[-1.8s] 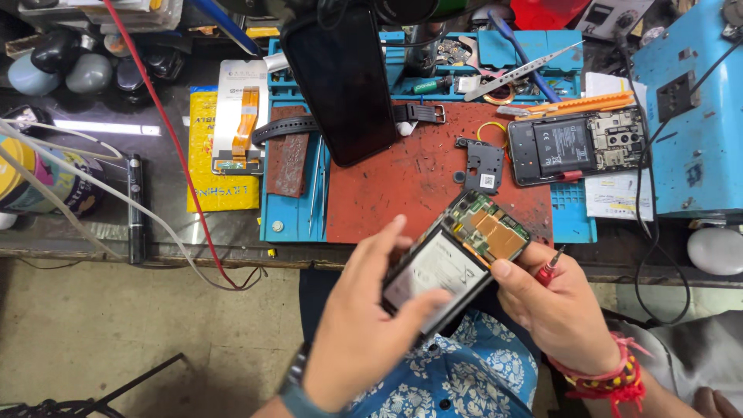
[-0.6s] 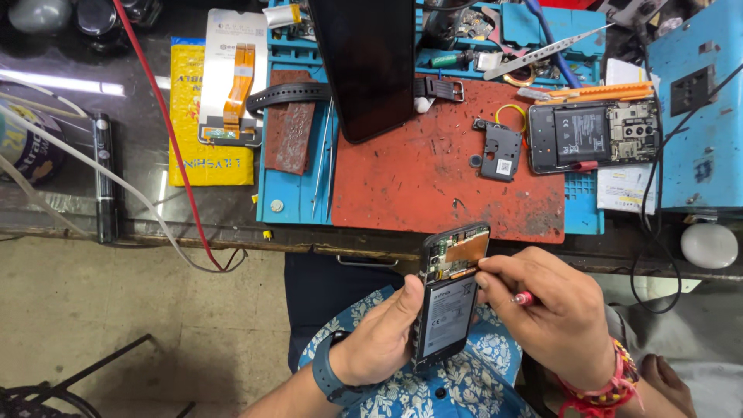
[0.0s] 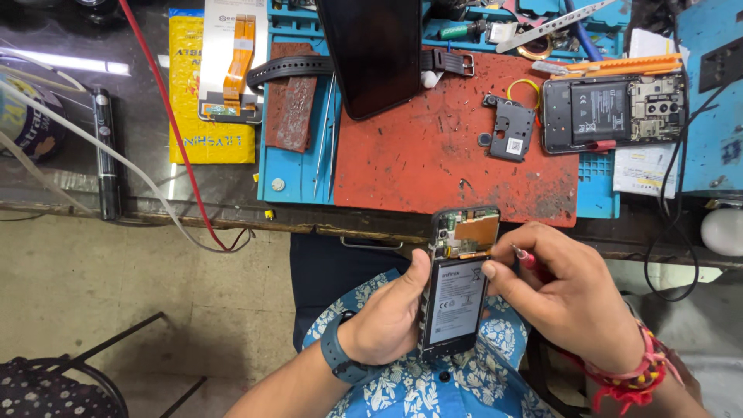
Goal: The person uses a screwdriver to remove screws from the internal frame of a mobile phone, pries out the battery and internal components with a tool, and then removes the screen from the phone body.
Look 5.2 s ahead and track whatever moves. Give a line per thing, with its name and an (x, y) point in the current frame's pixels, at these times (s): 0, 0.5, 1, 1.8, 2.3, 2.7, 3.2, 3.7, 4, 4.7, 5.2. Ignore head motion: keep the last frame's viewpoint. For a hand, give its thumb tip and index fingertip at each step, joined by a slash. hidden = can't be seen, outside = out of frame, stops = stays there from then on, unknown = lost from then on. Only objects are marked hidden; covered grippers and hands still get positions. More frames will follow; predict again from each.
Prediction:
opened Infinix phone: (457, 282) (423, 282) (416, 275) (405, 262) (405, 251) (411, 255) (422, 259) (434, 265) (433, 265) (416, 255) (414, 256)
white phone battery: (456, 302) (429, 298) (424, 289) (416, 276) (415, 265) (421, 269) (431, 275) (441, 281) (441, 281) (429, 267) (429, 265)
red screwdriver: (529, 261) (506, 201) (513, 181) stops
perforated metal tweezers: (554, 24) (554, 24) (554, 24) hidden hidden (536, 401) (517, 384) (493, 396) (489, 400) (534, 374) (464, 355)
left hand: (417, 248)/(486, 262) (362, 242)/(449, 233) (353, 241)/(433, 217) (329, 229)/(417, 195) (331, 213)/(422, 190) (348, 216)/(429, 193) (370, 215)/(441, 200) (383, 220)/(456, 205) (378, 223)/(454, 204) (349, 219)/(427, 198) (353, 225)/(420, 196)
right hand: (490, 272)/(497, 257) (516, 213)/(510, 184) (575, 97)/(575, 77) unknown

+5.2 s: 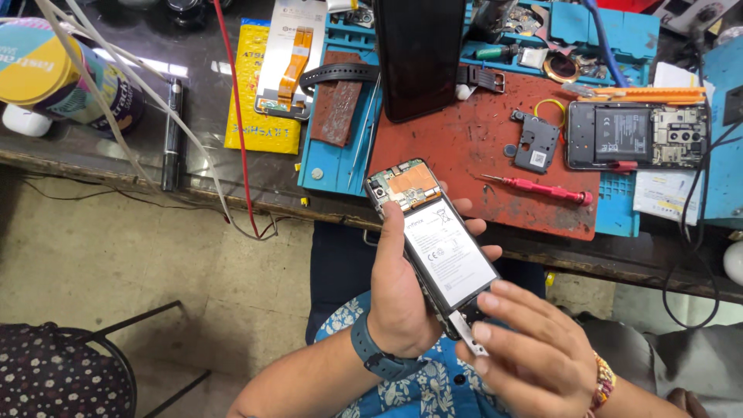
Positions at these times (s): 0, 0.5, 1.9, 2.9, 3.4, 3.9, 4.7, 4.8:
white phone battery: (448, 253) (451, 256) (449, 258) (458, 262) (454, 260) (455, 259) (483, 262) (488, 264)
perforated metal tweezers: (474, 340) (481, 340) hidden (478, 351) (471, 352) (466, 355) (520, 347) (523, 340)
left hand: (382, 207)/(447, 189) (380, 212)/(446, 188) (383, 230)/(452, 207) (401, 256)/(454, 209) (378, 250)/(452, 207) (376, 249)/(456, 208) (371, 249)/(438, 193) (375, 247)/(439, 194)
right hand: (457, 348)/(483, 355) (466, 340)/(486, 350) (539, 371)/(562, 352) (467, 312)/(478, 278) (465, 311)/(477, 278) (459, 317)/(473, 280) (503, 288)/(511, 267) (503, 284)/(514, 266)

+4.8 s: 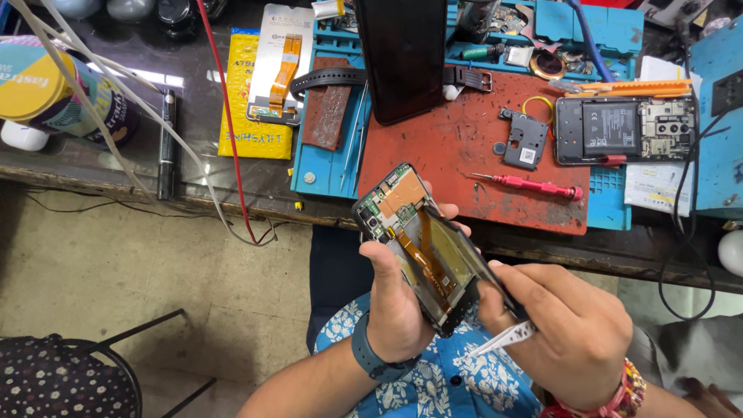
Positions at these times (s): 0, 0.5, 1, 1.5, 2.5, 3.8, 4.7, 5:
opened Infinix phone: (420, 248) (412, 248) (412, 248) (421, 250) (429, 245) (454, 263) (469, 285) (475, 288)
white phone battery: (474, 261) (523, 209) (492, 122) stops
perforated metal tweezers: (511, 336) (627, 267) (565, 112) (578, 122) (516, 236) (643, 289) (510, 303) (508, 281)
left hand: (360, 249)/(425, 194) (337, 234)/(425, 187) (337, 214)/(431, 186) (353, 211)/(446, 192) (375, 212)/(449, 197) (407, 222)/(483, 219) (433, 250)/(494, 273) (442, 252)/(496, 290)
right hand: (490, 280)/(500, 262) (566, 228)/(567, 223) (525, 123)/(530, 115) (527, 136)/(541, 118) (483, 198)/(489, 198) (567, 272)/(580, 250) (470, 274)/(476, 256) (479, 280)/(487, 267)

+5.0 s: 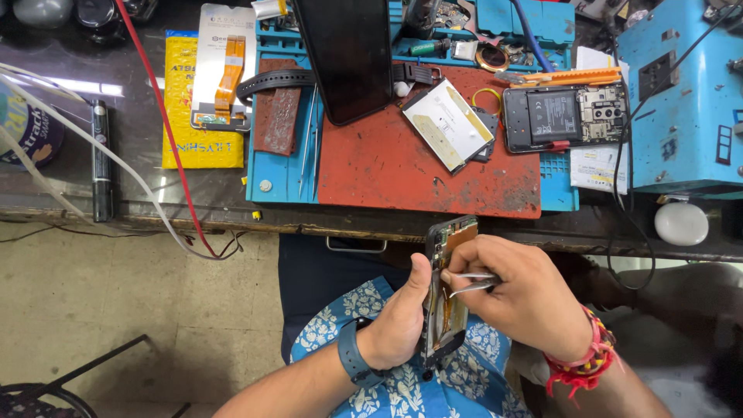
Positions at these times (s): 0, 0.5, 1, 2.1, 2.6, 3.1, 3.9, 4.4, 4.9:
opened Infinix phone: (448, 290) (447, 291) (441, 285) (431, 275) (436, 281) (444, 286) (442, 282) (405, 256) (531, 227)
perforated metal tweezers: (479, 282) (493, 304) (521, 314) (525, 343) (503, 286) (494, 274) (481, 293) (498, 327) (599, 314)
left hand: (413, 258)/(468, 290) (411, 257)/(470, 269) (399, 249)/(471, 260) (379, 237)/(458, 231) (385, 246)/(465, 256) (399, 252)/(472, 260) (396, 249)/(468, 258) (343, 243)/(415, 206) (402, 266)/(440, 184)
right hand: (451, 284)/(458, 270) (448, 280)/(452, 262) (464, 290)/(474, 274) (461, 294)/(470, 278) (465, 259)/(469, 243) (465, 263)/(471, 249) (465, 262)/(474, 249) (457, 332)/(487, 255) (545, 295)/(580, 225)

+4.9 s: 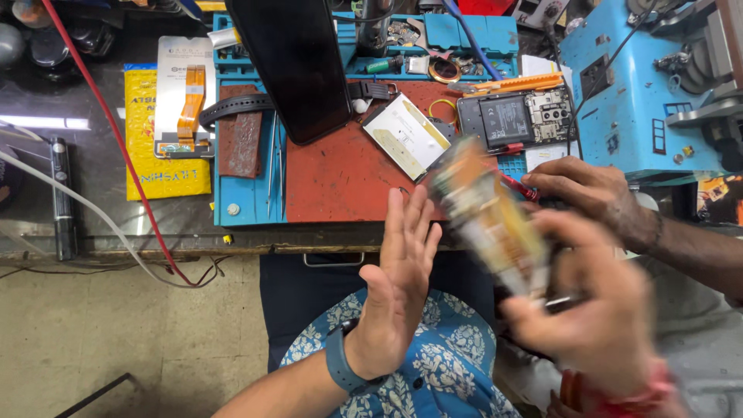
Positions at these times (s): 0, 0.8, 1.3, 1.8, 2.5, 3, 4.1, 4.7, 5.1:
white phone battery: (406, 137) (406, 137) (406, 137) (406, 137) (406, 137) (406, 137) (406, 137) (410, 136) (490, 94)
perforated metal tweezers: (562, 302) (444, 271) (378, 254) (365, 268) (365, 276) (385, 277) (422, 295) (370, 268) (368, 266)
left hand: (360, 274)/(399, 191) (372, 269)/(398, 239) (380, 264)/(390, 234) (338, 262)/(360, 249) (339, 269)/(360, 253) (359, 276)/(375, 259) (407, 291)/(407, 279) (371, 276)/(376, 264) (367, 276)/(373, 265)
right hand: (513, 289)/(537, 218) (606, 206)/(612, 171) (412, 285)/(387, 245) (478, 43)/(480, 20) unknown

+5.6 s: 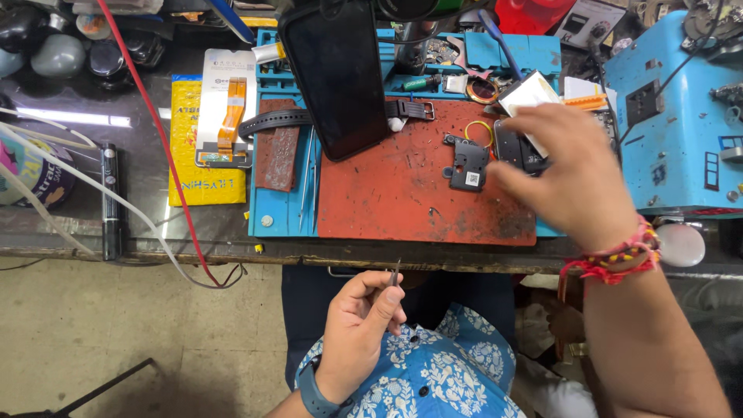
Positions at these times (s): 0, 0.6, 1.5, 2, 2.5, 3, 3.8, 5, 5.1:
opened Infinix phone: hidden hidden hidden hidden hidden hidden (546, 243) (446, 355) (449, 360)
perforated metal tweezers: (395, 280) (384, 261) (231, 165) (218, 184) stops
black plastic board cover with white sticker: (469, 164) (471, 140) stops
left hand: (394, 292)/(401, 282) (383, 282)/(380, 253) (243, 168)/(227, 145) (307, 281)/(306, 269) (365, 300)/(363, 289) (380, 309)/(379, 296) (456, 296)/(442, 187) (436, 371)/(457, 287) (440, 377)/(463, 293)
right hand: (497, 173)/(510, 128) (473, 177)/(476, 147) outside outside outside outside (620, 281)/(612, 266) (472, 385)/(545, 371) (462, 390)/(535, 379)

